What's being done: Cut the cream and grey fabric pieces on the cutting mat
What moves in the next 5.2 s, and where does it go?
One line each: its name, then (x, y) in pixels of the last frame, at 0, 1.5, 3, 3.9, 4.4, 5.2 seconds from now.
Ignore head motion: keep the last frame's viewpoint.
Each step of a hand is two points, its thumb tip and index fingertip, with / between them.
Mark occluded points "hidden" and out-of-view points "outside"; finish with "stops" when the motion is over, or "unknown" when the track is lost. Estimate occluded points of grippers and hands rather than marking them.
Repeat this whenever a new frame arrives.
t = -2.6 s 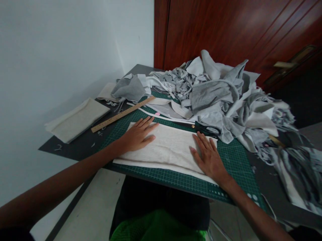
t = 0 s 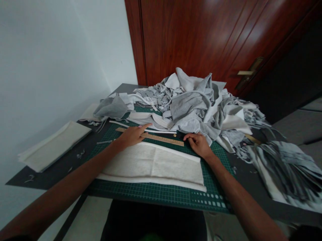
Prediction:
wooden ruler: (149, 137) (150, 152) (165, 174) (148, 175) (138, 196) (140, 116)
grey fabric piece: hidden hidden (170, 158) (159, 145) (156, 150) (152, 145)
small cream fabric scrap: (235, 123) (234, 122) (201, 158) (209, 160) (212, 163) (212, 163)
left hand: (144, 134)/(151, 124) (143, 145)/(147, 146) (161, 155)/(159, 151) (141, 135)/(140, 137) (147, 148)/(147, 149) (135, 124)/(128, 125)
right hand: (189, 138)/(183, 141) (240, 127)/(240, 126) (173, 142)/(167, 142) (211, 129)/(211, 130) (166, 150)/(161, 137) (171, 147)/(168, 145)

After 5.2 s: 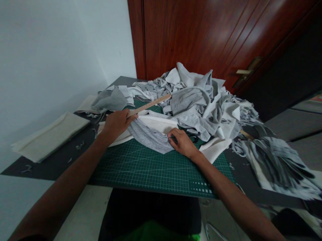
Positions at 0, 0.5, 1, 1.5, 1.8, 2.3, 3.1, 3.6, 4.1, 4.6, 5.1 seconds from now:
long cream fabric panel: (143, 123) (143, 123) (143, 123) (143, 123) (143, 123) (143, 123) (143, 123) (136, 104) (148, 108) (154, 104) (154, 104)
wooden ruler: (141, 109) (139, 104) (117, 46) (140, 127) (148, 156) (144, 162) (121, 139) (125, 86) (142, 96) (150, 126) (151, 130)
grey fabric piece: (152, 138) (159, 132) (167, 104) (160, 154) (161, 149) (159, 157) (164, 169) stops
left hand: (136, 116)/(128, 118) (133, 112)/(127, 120) (132, 89)/(133, 94) unknown
right hand: (170, 140)/(168, 138) (189, 130)/(183, 132) (212, 114)/(205, 115) (185, 161)/(181, 164) (179, 172)/(176, 167) (183, 189)/(176, 178) (179, 184)/(189, 187) (160, 152)/(157, 152) (161, 149)/(157, 148) (165, 145)/(159, 141) (170, 140)/(165, 134)

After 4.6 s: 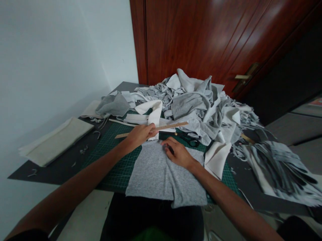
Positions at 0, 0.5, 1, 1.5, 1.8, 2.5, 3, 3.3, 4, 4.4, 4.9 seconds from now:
wooden ruler: (152, 130) (153, 134) (148, 141) (149, 142) (149, 143) (149, 143) (147, 141) (147, 143) (147, 139) (147, 135) (152, 131)
left hand: (157, 132)/(153, 131) (154, 137)/(154, 138) (148, 143)/(154, 142) (146, 145)/(147, 144) (147, 145)/(143, 146) (146, 146)/(145, 145) (145, 145)/(142, 144) (145, 146)/(142, 145) (146, 142)/(140, 142) (147, 138)/(141, 138) (154, 135)/(153, 132)
right hand: (167, 150)/(161, 146) (172, 144)/(167, 138) (170, 144)/(167, 141) (170, 144)/(168, 145) (170, 144)/(167, 143) (170, 144)/(166, 139) (170, 144)/(166, 139) (170, 144)/(166, 138) (168, 147)/(165, 139) (172, 144)/(169, 135) (186, 131)/(182, 131)

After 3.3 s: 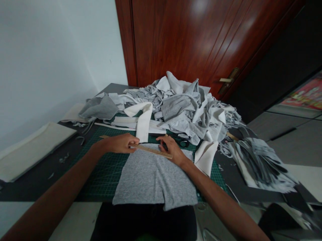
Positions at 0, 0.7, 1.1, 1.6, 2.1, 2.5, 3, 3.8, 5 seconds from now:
wooden ruler: (137, 147) (137, 143) (136, 139) (141, 135) (149, 130) (151, 129) (152, 130) (154, 135) (155, 136)
left hand: (134, 150)/(131, 149) (135, 146)/(129, 146) (137, 142)/(131, 142) (144, 138)/(143, 135) (139, 134)/(137, 131) (138, 133)/(136, 130) (139, 135)/(137, 132) (142, 139)/(140, 141) (142, 141)/(137, 145)
right hand: (161, 146)/(156, 141) (158, 150)/(155, 142) (162, 147)/(159, 138) (175, 133)/(172, 133) (190, 128)/(189, 127) (194, 127)/(192, 128) (195, 128)/(194, 128) (195, 125)/(195, 130) (196, 125)/(193, 129)

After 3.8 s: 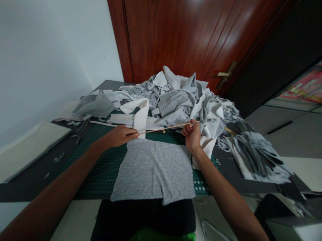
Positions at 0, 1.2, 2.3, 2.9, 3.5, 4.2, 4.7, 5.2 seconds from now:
wooden ruler: (151, 131) (151, 133) (151, 133) (151, 133) (151, 133) (150, 134) (148, 132) (160, 141)
left hand: (138, 136)/(137, 139) (138, 138)/(134, 142) (139, 139)/(135, 143) (139, 139)/(134, 143) (138, 139)/(134, 142) (138, 139)/(135, 142) (140, 139)/(144, 134) (131, 148)/(133, 137)
right hand: (192, 120)/(192, 125) (192, 120)/(190, 125) (192, 121)/(190, 124) (192, 121)/(190, 124) (191, 122)/(190, 125) (191, 122)/(189, 124) (177, 129)/(175, 124) (193, 137)/(195, 143)

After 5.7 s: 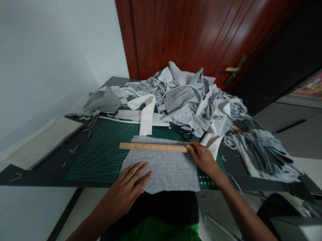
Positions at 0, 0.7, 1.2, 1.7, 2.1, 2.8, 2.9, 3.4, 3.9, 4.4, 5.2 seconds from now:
wooden ruler: (157, 147) (148, 150) (160, 147) (161, 147) (162, 147) (162, 147) (162, 147) (162, 146) (161, 147) (157, 147) (154, 146)
left hand: (140, 188)/(152, 175) (150, 163)/(154, 159) (148, 162)/(153, 152) (148, 160)/(154, 149) (149, 160)/(154, 148) (146, 159)/(151, 148) (146, 159)/(151, 148) (149, 160)/(152, 147) stops
right hand: (187, 146)/(188, 150) (178, 158)/(175, 153) (192, 154)/(188, 148) (192, 153)/(189, 147) (192, 152)/(189, 146) (192, 152)/(190, 147) (192, 152)/(190, 147) (191, 151)/(189, 147) (195, 151)/(190, 145) (192, 151)/(189, 147) (140, 135)/(144, 129)

